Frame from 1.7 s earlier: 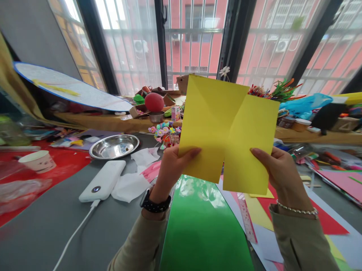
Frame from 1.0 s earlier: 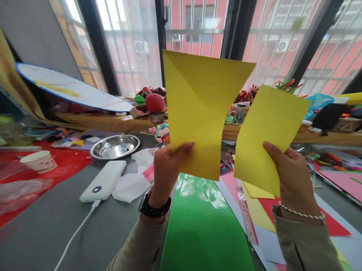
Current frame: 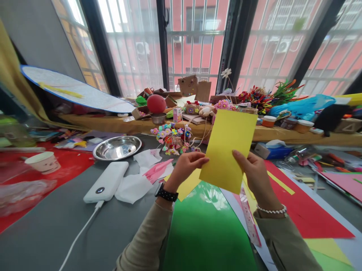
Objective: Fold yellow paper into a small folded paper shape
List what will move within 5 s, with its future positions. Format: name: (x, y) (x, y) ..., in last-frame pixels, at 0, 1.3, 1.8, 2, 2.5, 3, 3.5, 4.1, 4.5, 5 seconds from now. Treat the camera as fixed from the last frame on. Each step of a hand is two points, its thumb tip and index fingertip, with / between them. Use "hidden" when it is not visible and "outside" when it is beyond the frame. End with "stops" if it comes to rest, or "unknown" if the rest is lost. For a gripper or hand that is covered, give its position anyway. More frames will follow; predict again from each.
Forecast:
yellow paper sheet: (228, 149) (210, 186) (208, 190) (215, 201) (218, 196) (218, 197) (220, 200) (220, 201) (221, 201) (219, 198)
left hand: (207, 158)/(209, 159) (196, 176)/(204, 181) (202, 184)/(204, 180) (209, 192)/(212, 188) (210, 192)/(211, 190) (209, 192)/(211, 189) (210, 194)/(212, 192) (212, 197)/(213, 193) (211, 194)/(212, 194) (208, 190)/(209, 190)
right hand: (235, 154)/(231, 153) (222, 192)/(211, 179) (223, 194)/(217, 172) (223, 187)/(216, 180) (224, 187)/(223, 179) (223, 188)/(223, 180) (225, 186)/(223, 184) (225, 187)/(224, 184) (226, 187)/(224, 184) (228, 183)/(225, 182)

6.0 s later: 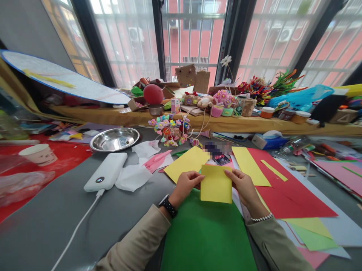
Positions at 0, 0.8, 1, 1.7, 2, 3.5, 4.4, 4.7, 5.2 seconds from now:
yellow paper sheet: (216, 184) (214, 178) (216, 176) (215, 172) (215, 173) (218, 183) (218, 189) (220, 191) (221, 192)
right hand: (225, 170)/(223, 170) (222, 174)/(222, 178) (223, 173)/(223, 175) (225, 174)/(224, 177) (225, 174)/(225, 178) (228, 173)/(226, 174) stops

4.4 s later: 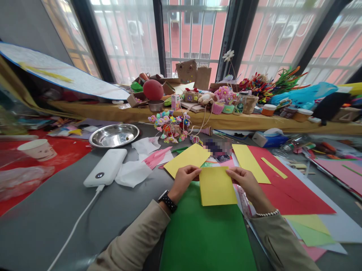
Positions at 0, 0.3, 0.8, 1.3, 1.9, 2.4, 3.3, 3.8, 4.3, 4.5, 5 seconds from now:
yellow paper sheet: (218, 186) (220, 187) (221, 189) (218, 202) (212, 213) (214, 205) (214, 205) (212, 202) (212, 207) (212, 208) (211, 200)
left hand: (203, 170)/(203, 173) (205, 172)/(203, 176) (206, 173)/(205, 176) (209, 182)/(208, 185) (211, 186)/(208, 189) (210, 182)/(207, 186) (208, 180)/(206, 183) (208, 178)/(205, 182) (210, 184)/(210, 186) (210, 184)/(209, 187) (206, 177)/(206, 182)
right hand: (227, 171)/(226, 174) (229, 169)/(225, 172) (229, 170)/(227, 172) (221, 176)/(222, 180) (213, 180)/(214, 185) (215, 181)/(214, 184) (214, 183)/(216, 187) (215, 180)/(218, 184) unknown

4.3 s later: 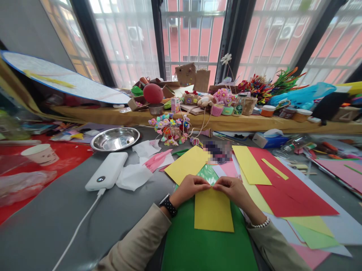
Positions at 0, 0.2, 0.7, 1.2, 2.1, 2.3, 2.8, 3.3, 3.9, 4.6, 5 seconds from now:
yellow paper sheet: (213, 209) (213, 210) (212, 203) (212, 205) (213, 205) (212, 205) (212, 202) (212, 206) (210, 202) (207, 211) (211, 202)
left hand: (210, 186)/(210, 188) (210, 186)/(210, 189) (207, 179)/(207, 184) (206, 181)/(207, 185) (208, 183)/(210, 184) (207, 183)/(209, 184) (207, 182)/(208, 183) (208, 184)/(208, 185) (208, 180)/(207, 182) (209, 186)/(209, 189) (207, 181)/(205, 185)

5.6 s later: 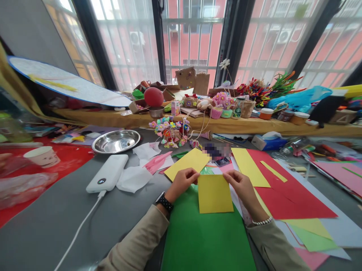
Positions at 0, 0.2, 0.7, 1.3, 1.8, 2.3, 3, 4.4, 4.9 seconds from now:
yellow paper sheet: (215, 193) (217, 198) (216, 205) (211, 208) (211, 201) (206, 193) (216, 214) (213, 193) (215, 215)
left hand: (200, 174)/(199, 180) (202, 176)/(201, 182) (207, 183)/(205, 187) (207, 182)/(207, 185) (204, 177)/(205, 181) (198, 170)/(199, 173) (210, 187)/(210, 190) (201, 175)/(201, 179) (210, 188)/(209, 191)
right hand: (225, 175)/(225, 178) (223, 177)/(222, 179) (219, 183)/(220, 186) (217, 187)/(215, 190) (220, 182)/(220, 186) (225, 178)/(223, 182) (213, 187)/(213, 191) (225, 176)/(224, 177) (214, 188)/(212, 190)

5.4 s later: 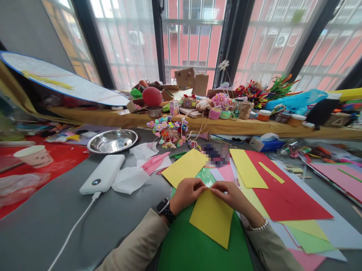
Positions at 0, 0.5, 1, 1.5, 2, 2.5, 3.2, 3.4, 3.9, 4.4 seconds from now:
yellow paper sheet: (212, 216) (205, 199) (206, 188) (211, 196) (207, 207) (217, 193) (218, 194) (217, 194) (213, 208) (210, 210)
left hand: (207, 187)/(205, 190) (198, 176)/(197, 180) (194, 171)/(193, 176) (200, 177)/(199, 178) (205, 183)/(205, 187) (200, 176)/(200, 181) (200, 177)/(200, 182) (200, 177)/(200, 182) (205, 184)/(205, 188) (205, 186)/(206, 190)
right hand: (213, 189)/(211, 194) (220, 182)/(219, 188) (228, 172)/(226, 174) (219, 178)/(220, 184) (213, 184)/(216, 191) (225, 176)/(223, 183) (225, 175)/(223, 177) (227, 173)/(224, 176) (217, 180)/(217, 184) (211, 185)/(212, 189)

